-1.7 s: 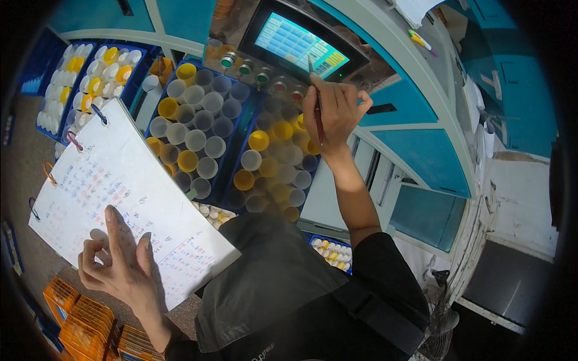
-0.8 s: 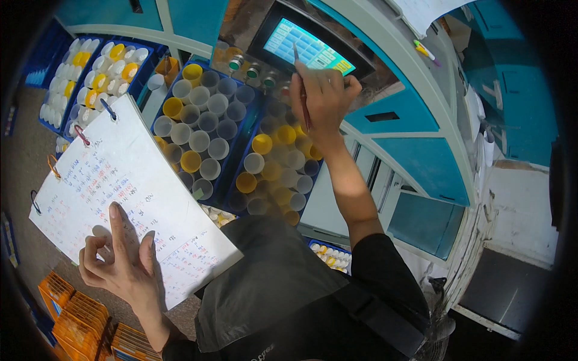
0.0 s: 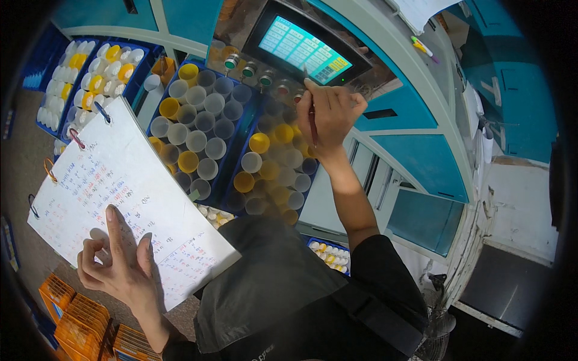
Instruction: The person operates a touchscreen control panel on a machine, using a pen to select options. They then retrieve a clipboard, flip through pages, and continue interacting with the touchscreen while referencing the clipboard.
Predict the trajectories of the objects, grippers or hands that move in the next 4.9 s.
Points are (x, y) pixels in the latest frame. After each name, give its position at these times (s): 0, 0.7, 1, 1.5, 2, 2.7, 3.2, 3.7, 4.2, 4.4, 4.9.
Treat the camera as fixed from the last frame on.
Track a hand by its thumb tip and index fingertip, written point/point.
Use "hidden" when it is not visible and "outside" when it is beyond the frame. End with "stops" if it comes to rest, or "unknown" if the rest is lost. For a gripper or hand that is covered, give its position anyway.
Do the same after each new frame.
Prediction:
dark red pen: (311, 108) (294, 89) (285, 81) (296, 89) (314, 88) (306, 101) (317, 106) (294, 86) (304, 92) (298, 85) (307, 90)
right hand: (305, 93)/(308, 82) (288, 76)/(291, 65) (283, 71)/(281, 58) (291, 78)/(291, 68) (306, 77)/(311, 63) (300, 89)/(302, 76) (313, 95)/(316, 82) (287, 77)/(291, 65) (299, 79)/(300, 66) (291, 73)/(292, 57) (300, 77)/(301, 64)

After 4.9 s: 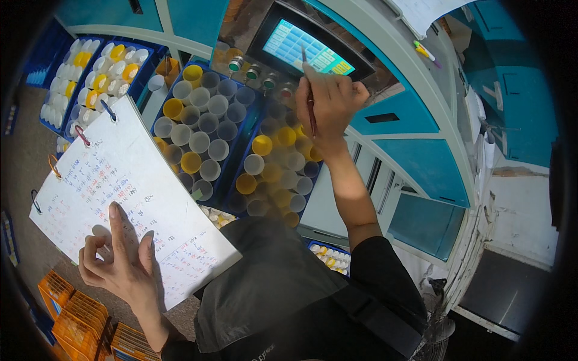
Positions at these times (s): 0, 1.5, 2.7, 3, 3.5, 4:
dark red pen: (310, 94) (322, 105) (322, 110) (326, 111) (326, 113) (329, 121)
left hand: (152, 237)/(115, 211) (168, 229)/(133, 202) (150, 235)/(115, 210) stops
right hand: (303, 80)/(304, 68) (313, 93)/(312, 83) (315, 96)/(319, 84) (325, 98)/(325, 89) (323, 98)/(323, 88) (328, 107)/(327, 96)

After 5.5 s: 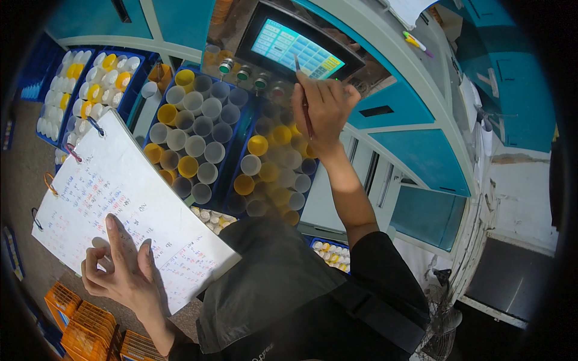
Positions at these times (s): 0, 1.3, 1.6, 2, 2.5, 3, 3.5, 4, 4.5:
dark red pen: (303, 98) (314, 111) (282, 93) (292, 96) (304, 96) (305, 92) (306, 109) (318, 112) (312, 99)
left hand: (148, 244)/(112, 222) (149, 244)/(113, 221) (151, 245)/(112, 222) (151, 245)/(113, 223) (151, 244)/(113, 221) (151, 243)/(113, 220) (151, 242)/(114, 219) (161, 239)/(125, 216) (163, 237)/(128, 215)
right hand: (300, 89)/(302, 77) (310, 94)/(310, 83) (276, 83)/(278, 71) (285, 83)/(286, 72) (299, 82)/(298, 73) (298, 79)/(299, 69) (303, 96)/(302, 87) (309, 96)/(307, 84) (303, 89)/(303, 76)

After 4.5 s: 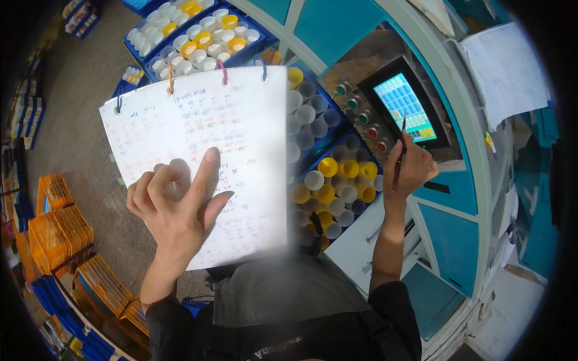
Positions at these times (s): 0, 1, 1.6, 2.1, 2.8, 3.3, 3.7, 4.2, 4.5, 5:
dark red pen: (400, 153) (388, 140) (395, 137) (396, 141) (397, 140) (396, 142) (389, 154) (395, 158) (403, 158) (404, 165)
left hand: (230, 198)/(212, 161) (216, 199)/(195, 160) (233, 198)/(216, 159) (233, 199)/(219, 160) (215, 198)/(196, 160) (212, 196)/(193, 157) stops
right hand: (397, 142)/(402, 132) (386, 128)/(391, 120) (390, 125)/(396, 115) (391, 130)/(397, 120) (393, 128)/(401, 120) (394, 130)/(399, 123) (390, 142)/(394, 135) (394, 144)/(400, 137) (401, 148)/(409, 140) (405, 154)/(410, 147)

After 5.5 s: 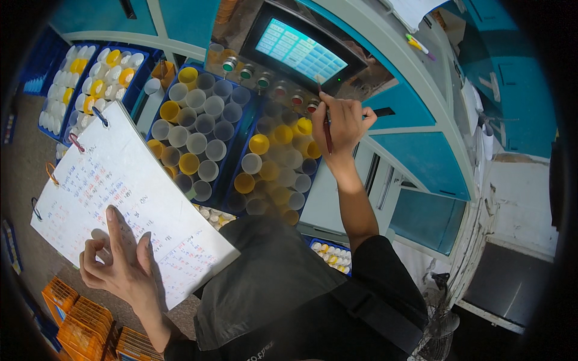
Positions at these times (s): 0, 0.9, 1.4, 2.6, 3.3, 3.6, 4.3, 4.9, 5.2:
dark red pen: (325, 116) (308, 97) (316, 103) (297, 88) (304, 94) (302, 105) (299, 104) (276, 93) (288, 95)
right hand: (322, 102)/(322, 92) (301, 84)/(304, 73) (310, 92)/(312, 83) (289, 74)/(293, 63) (298, 82)/(298, 73) (297, 92)/(299, 84) (294, 91)/(295, 81) (267, 88)/(272, 74) (279, 84)/(282, 74)

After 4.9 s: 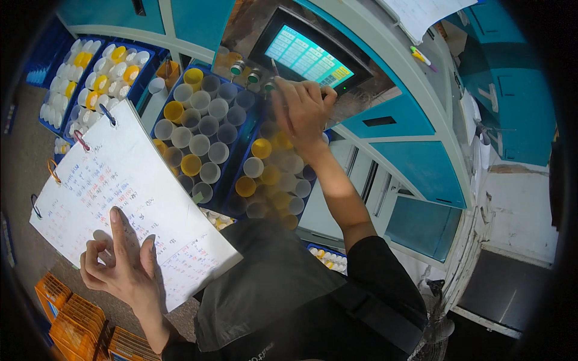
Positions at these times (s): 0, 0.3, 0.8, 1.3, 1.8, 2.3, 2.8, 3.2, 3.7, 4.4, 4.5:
dark red pen: (284, 98) (296, 101) (306, 98) (317, 100) (312, 112) (295, 105) (313, 104) (322, 108) (325, 108) (308, 111) (314, 114)
right hand: (274, 93)/(281, 80) (287, 90)/(291, 80) (299, 86)/(302, 75) (310, 88)/(311, 79) (308, 99)/(308, 92) (290, 95)/(293, 86) (308, 94)/(311, 85) (318, 96)/(318, 88) (321, 96)/(323, 87) (305, 102)/(305, 93) (309, 103)/(310, 93)

